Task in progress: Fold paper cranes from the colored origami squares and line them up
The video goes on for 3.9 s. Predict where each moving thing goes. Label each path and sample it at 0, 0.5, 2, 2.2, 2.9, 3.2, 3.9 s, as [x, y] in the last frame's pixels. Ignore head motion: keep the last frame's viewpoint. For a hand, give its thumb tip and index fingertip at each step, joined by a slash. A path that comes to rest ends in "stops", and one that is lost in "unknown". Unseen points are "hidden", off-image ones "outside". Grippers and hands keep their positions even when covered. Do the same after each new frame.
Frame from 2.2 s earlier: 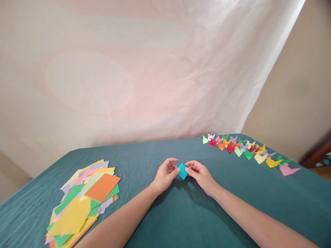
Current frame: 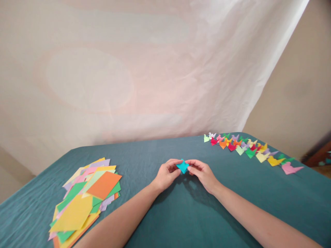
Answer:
left hand: [181, 172]/[184, 163] [180, 170]/[183, 163] [181, 173]/[183, 161] [182, 173]/[183, 162] [186, 179]/[186, 165] [187, 178]/[186, 165] [180, 172]/[182, 163]

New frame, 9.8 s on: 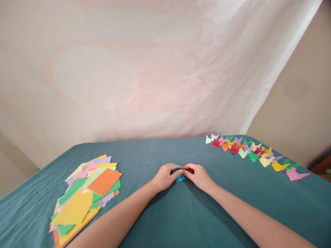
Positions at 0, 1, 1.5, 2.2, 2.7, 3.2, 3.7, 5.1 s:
left hand: [182, 172]/[186, 171] [181, 175]/[185, 170] [181, 172]/[184, 170] [181, 172]/[183, 171] [181, 171]/[183, 171] [182, 173]/[184, 171] [180, 174]/[184, 173] [184, 181]/[185, 176]

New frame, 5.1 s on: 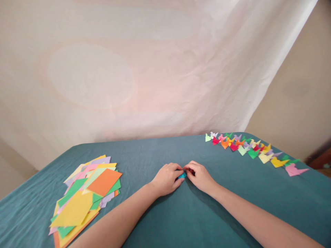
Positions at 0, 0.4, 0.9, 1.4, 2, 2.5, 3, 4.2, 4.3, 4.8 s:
left hand: [184, 180]/[186, 174] [184, 184]/[186, 175] [180, 180]/[187, 177] [174, 180]/[186, 177] [173, 180]/[185, 179] [172, 181]/[182, 184] [170, 182]/[181, 184] [175, 176]/[179, 174] stops
right hand: [189, 172]/[183, 171] [189, 172]/[183, 171] [189, 172]/[183, 172] [190, 172]/[182, 173] [190, 174]/[181, 176] [189, 175]/[183, 175] [188, 179]/[182, 176] stops

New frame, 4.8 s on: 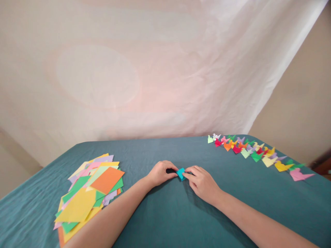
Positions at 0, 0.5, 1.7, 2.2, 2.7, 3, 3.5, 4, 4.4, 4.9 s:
left hand: [178, 175]/[180, 173] [178, 175]/[180, 171] [179, 173]/[179, 171] [178, 172]/[178, 171] [180, 172]/[180, 170] [182, 172]/[182, 170] [184, 176]/[185, 171] [181, 170]/[184, 172] [183, 170]/[184, 171] [184, 172]/[185, 171]
right hand: [190, 179]/[182, 176] [187, 175]/[183, 173] [185, 172]/[181, 171] [184, 172]/[182, 171] [185, 173]/[182, 171] [185, 173]/[182, 171] [185, 170]/[182, 170] [186, 169]/[182, 170] [186, 170]/[182, 171] [188, 171]/[186, 169]

